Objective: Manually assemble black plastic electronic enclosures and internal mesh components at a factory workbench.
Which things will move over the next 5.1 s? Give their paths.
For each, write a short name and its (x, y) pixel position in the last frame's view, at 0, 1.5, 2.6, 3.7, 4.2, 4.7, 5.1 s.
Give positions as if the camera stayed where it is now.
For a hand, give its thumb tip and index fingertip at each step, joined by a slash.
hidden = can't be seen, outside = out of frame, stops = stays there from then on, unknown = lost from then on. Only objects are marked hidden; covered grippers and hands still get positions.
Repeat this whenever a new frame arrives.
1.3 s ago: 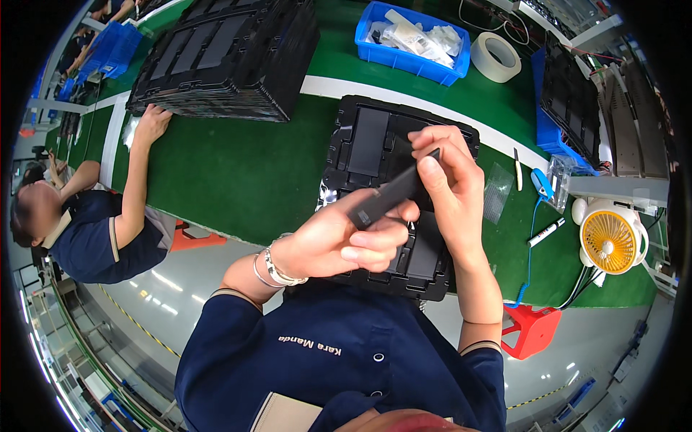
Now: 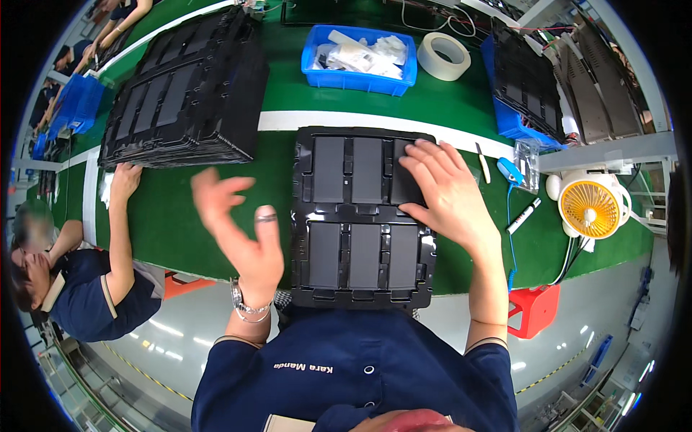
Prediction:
black rectangular plastic cover: (368, 170) (368, 170) (368, 170) (368, 170) (371, 164) (180, 36) (177, 41)
black rectangular plastic cover: (408, 173) (357, 195) (377, 223) (402, 168) (410, 169) (224, 20) (203, 31)
black six-slot plastic tray: (364, 214) (364, 214) (364, 214) (362, 215) (359, 210) (189, 83) (174, 70)
left hand: (269, 201)/(228, 163) (371, 232)/(343, 170) (372, 221)/(405, 243) (296, 239)/(285, 206) (301, 250)/(282, 202) (108, 144)/(115, 118) (115, 108)/(119, 95)
right hand: (411, 207)/(410, 161) (383, 217)/(380, 218) (388, 189)/(397, 193) (411, 167)/(414, 139) (412, 198)/(411, 148) (466, 145)/(456, 138) (469, 155)/(462, 150)

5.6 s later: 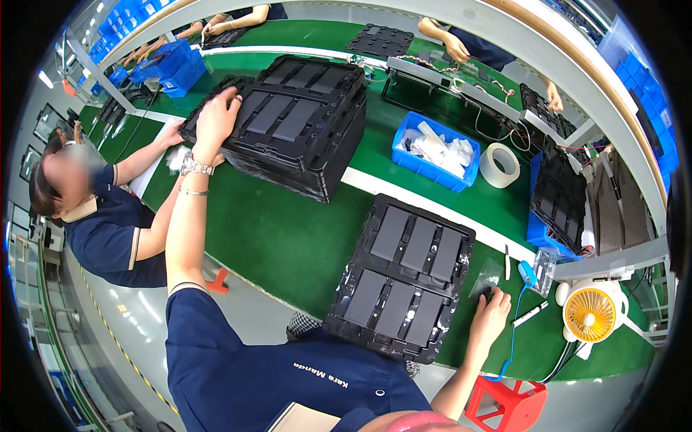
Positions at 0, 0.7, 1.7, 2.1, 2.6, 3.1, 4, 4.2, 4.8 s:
black six-slot plastic tray: (290, 97) (294, 123) stops
left hand: (235, 96)/(230, 85) (390, 254)/(405, 245) (397, 260)/(396, 253) (395, 269)/(393, 263) (397, 268)/(395, 264) (399, 267)/(398, 263) (378, 260)/(394, 237) (379, 252)/(392, 230) (398, 256)/(409, 251)
right hand: (484, 300)/(495, 291) (504, 292)/(508, 292) (410, 264)/(412, 262) (401, 271)/(406, 269) (401, 274)/(408, 273) (400, 270)/(404, 273) (426, 265)/(427, 275) (435, 263)/(433, 274) (421, 264)/(420, 268)

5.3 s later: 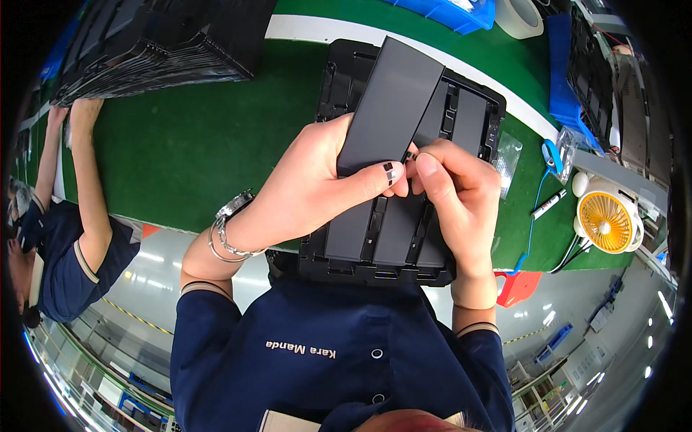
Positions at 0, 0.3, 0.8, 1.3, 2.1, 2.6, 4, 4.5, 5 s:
black rectangular plastic cover: (389, 110) (392, 111) (394, 113) (394, 113) (373, 108) (380, 111) stops
black rectangular plastic cover: (434, 117) (434, 117) (434, 117) (434, 117) (434, 117) (434, 117) (436, 118) (449, 157) (445, 166)
left hand: (396, 167)/(404, 154) (395, 171)/(400, 156) (391, 171)/(398, 157) (391, 173)/(398, 159) (354, 132)/(356, 84) (387, 176)/(396, 147) (408, 135)/(421, 95) (438, 216)/(449, 189) (418, 225)/(435, 205)
right hand: (418, 159)/(413, 168) (415, 161)/(412, 168) (414, 160)/(410, 167) (414, 160)/(409, 166) (475, 175)/(464, 175) (450, 196)/(445, 198) (479, 209)/(479, 220) (462, 204)/(457, 209) (452, 207)/(444, 212)

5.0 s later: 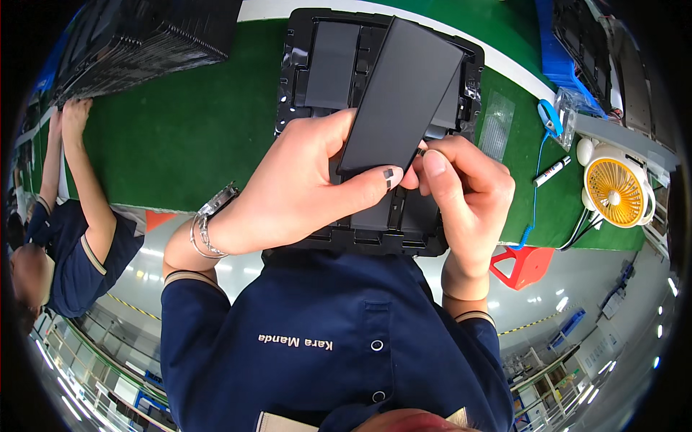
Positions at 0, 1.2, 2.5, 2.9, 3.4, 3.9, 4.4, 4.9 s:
black rectangular plastic cover: (400, 103) (395, 104) (392, 73) (391, 59) stops
black rectangular plastic cover: (451, 106) (451, 106) (451, 106) (451, 106) (451, 106) (451, 106) (451, 106) (444, 88)
left hand: (386, 175)/(404, 153) (376, 173)/(398, 154) (382, 112)/(420, 64) (397, 150)/(437, 94) (401, 167)/(444, 101) (404, 170)/(446, 112) (416, 166)/(456, 107) (421, 114)/(451, 78)
right hand: (424, 154)/(416, 162) (417, 152)/(421, 155) (453, 150)/(446, 152) (420, 166)/(423, 165) (406, 174)/(415, 174) (416, 169)/(430, 175) (417, 173)/(429, 178) (465, 171)/(470, 178)

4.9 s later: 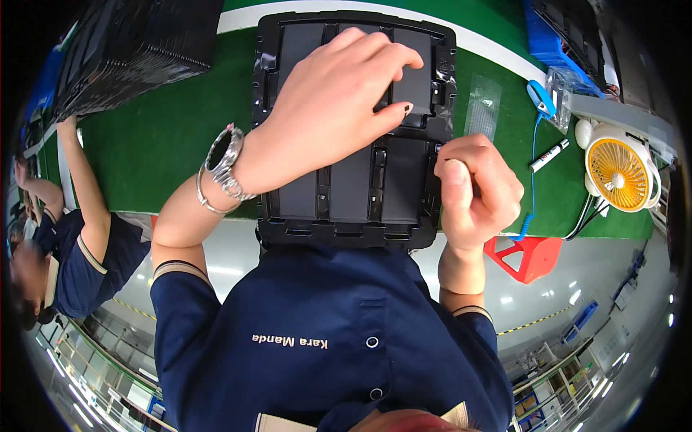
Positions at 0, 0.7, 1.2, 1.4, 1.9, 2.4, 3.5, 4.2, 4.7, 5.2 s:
black rectangular plastic cover: (412, 73) (416, 69) (374, 101) (375, 99) (376, 95) (377, 95) (410, 74) (414, 69) stops
black rectangular plastic cover: (297, 199) (297, 199) (297, 199) (297, 199) (297, 199) (297, 199) (297, 199) hidden hidden (299, 179)
left hand: (393, 102)/(419, 62) (411, 104)/(418, 65) (376, 174)/(395, 154) (373, 171)/(387, 151) (370, 165)/(384, 147) (366, 166)/(382, 151) (397, 106)/(420, 63) (384, 168)/(434, 111) (359, 177)/(395, 118) (301, 216)/(312, 166)
right hand: (436, 154)/(444, 162) (465, 149)/(457, 162) (412, 160)/(404, 168) (406, 153)/(401, 163) (406, 146)/(396, 153) (403, 146)/(396, 154) (468, 152)/(459, 158) (403, 176)/(411, 177) (395, 187)/(410, 195) (381, 197)/(390, 203)

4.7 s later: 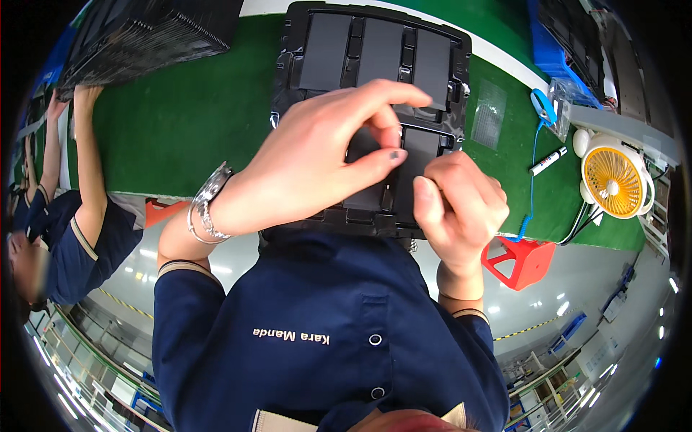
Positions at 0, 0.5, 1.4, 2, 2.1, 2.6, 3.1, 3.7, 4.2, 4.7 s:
black rectangular plastic cover: hidden (316, 163) (326, 128) (332, 124) (331, 124) (336, 124) (318, 125) (305, 157) (311, 164) (307, 128)
left hand: (378, 162)/(418, 107) (310, 203)/(328, 151) (340, 189)/(355, 173) (342, 185)/(355, 167) (342, 186)/(356, 167) (342, 186)/(356, 167) (332, 179)/(351, 166) (299, 196)/(290, 137) (303, 194)/(322, 146) (342, 199)/(370, 118)
right hand: (413, 173)/(427, 183) (399, 183)/(407, 190) (370, 176)/(370, 181) (370, 167)/(369, 173) (372, 169)/(369, 173) (372, 168)/(369, 173) (386, 158)/(391, 163) (393, 165)/(391, 175) (382, 173)/(383, 177) (354, 200)/(363, 200)

